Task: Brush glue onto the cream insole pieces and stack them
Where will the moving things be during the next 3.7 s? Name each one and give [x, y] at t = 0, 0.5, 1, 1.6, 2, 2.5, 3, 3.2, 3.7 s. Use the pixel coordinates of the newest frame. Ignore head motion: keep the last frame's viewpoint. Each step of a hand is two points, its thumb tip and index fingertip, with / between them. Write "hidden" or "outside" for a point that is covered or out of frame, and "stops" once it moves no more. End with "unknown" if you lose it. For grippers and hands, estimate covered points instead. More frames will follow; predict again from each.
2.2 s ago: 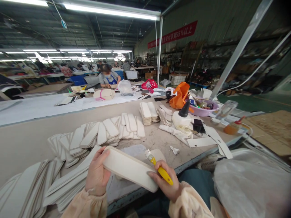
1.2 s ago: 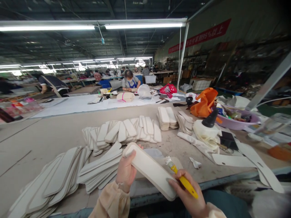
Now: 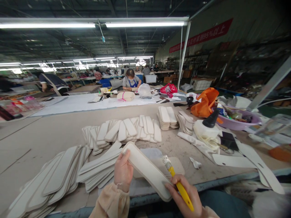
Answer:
yellow glue brush: [178, 185] [179, 184] [182, 180] [183, 179] [182, 180] [184, 180] [188, 184] [187, 185] [185, 186]
cream insole with beige rim: [148, 171] [149, 171] [150, 167] [149, 164] [149, 164] [150, 165] [152, 170] [151, 172] [149, 173]
left hand: [129, 149]/[130, 146] [132, 150]/[130, 145] [136, 153]/[137, 147] [133, 153]/[135, 146] [132, 154]/[136, 146] [144, 156]/[146, 151] [137, 153]/[138, 148] [131, 150]/[131, 145] [136, 156]/[135, 148]
right hand: [168, 186]/[173, 186] [169, 185]/[174, 186] [172, 181]/[177, 181] [171, 179]/[179, 179] [170, 182]/[178, 180] [172, 180]/[179, 181] [176, 183]/[184, 183] [175, 184]/[183, 183] [173, 185]/[182, 184]

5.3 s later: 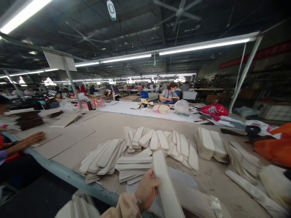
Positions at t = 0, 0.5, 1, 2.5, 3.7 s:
cream insole with beige rim: [166, 187] [112, 150] [111, 153] stops
left hand: [163, 180]/[163, 170] [114, 144]/[116, 142] [147, 178]/[148, 164] [166, 194]/[163, 169] [165, 193]/[162, 168]

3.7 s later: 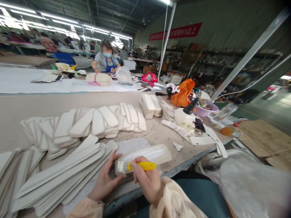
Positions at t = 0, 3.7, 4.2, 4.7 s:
yellow glue brush: [138, 167] hidden hidden [197, 172]
cream insole strip: [61, 168] [69, 157] [158, 201] [154, 185]
left hand: [124, 173]/[114, 150] [70, 152]/[75, 152] [144, 209]/[147, 214] [127, 193]/[128, 182]

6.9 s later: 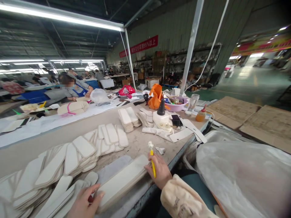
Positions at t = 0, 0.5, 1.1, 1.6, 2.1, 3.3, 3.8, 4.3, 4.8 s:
yellow glue brush: [152, 161] [153, 156] [153, 179] [155, 192] [158, 208] hidden hidden [151, 190] [134, 188]
cream insole strip: [124, 179] [122, 180] [101, 206] outside outside outside hidden outside outside
beige insole base: [125, 183] [122, 182] [108, 199] outside outside outside hidden outside outside
left hand: [102, 191]/[100, 186] [100, 187]/[94, 179] [77, 183]/[72, 171] [65, 197]/[69, 185] [72, 192]/[72, 186] outside/[106, 216] outside outside/[49, 205] [103, 212]/[97, 185]
right hand: [146, 166]/[148, 162] [148, 161]/[150, 156] [144, 195]/[156, 184] unknown

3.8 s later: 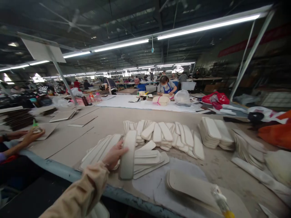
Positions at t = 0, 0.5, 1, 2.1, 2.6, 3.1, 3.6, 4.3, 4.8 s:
yellow glue brush: hidden outside [233, 214] outside [197, 189] outside [206, 199] outside outside
cream insole strip: [129, 154] [131, 147] stops
beige insole base: [129, 155] [131, 148] stops
left hand: [132, 149]/[132, 142] [152, 163]/[152, 150] [175, 189]/[175, 166] [175, 185]/[174, 162] [176, 187]/[175, 162] [176, 186]/[175, 163] [177, 186]/[174, 161] [176, 185]/[173, 161] [175, 183]/[173, 161]

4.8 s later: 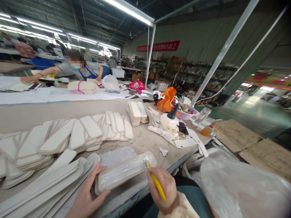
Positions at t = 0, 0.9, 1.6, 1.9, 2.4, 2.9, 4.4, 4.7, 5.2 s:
yellow glue brush: [155, 179] [147, 186] [175, 183] [174, 184] [172, 185] [171, 185] [173, 177] [165, 156] [159, 153]
cream insole strip: [39, 187] [39, 187] [35, 193] [40, 190] [41, 190] [39, 193] [141, 209] [134, 171] [132, 167]
left hand: [106, 185]/[100, 162] [102, 194]/[95, 168] [59, 173]/[62, 174] [60, 176]/[61, 176] [58, 178]/[58, 178] [54, 179]/[55, 179] outside [104, 179]/[101, 169] [106, 176]/[102, 166]
right hand: [151, 178]/[147, 173] [141, 189]/[138, 181] [168, 183]/[166, 176] [167, 183]/[165, 176] [166, 185]/[164, 178] [165, 184]/[162, 178] [162, 174]/[167, 178] [157, 155]/[159, 157] [153, 153]/[155, 155]

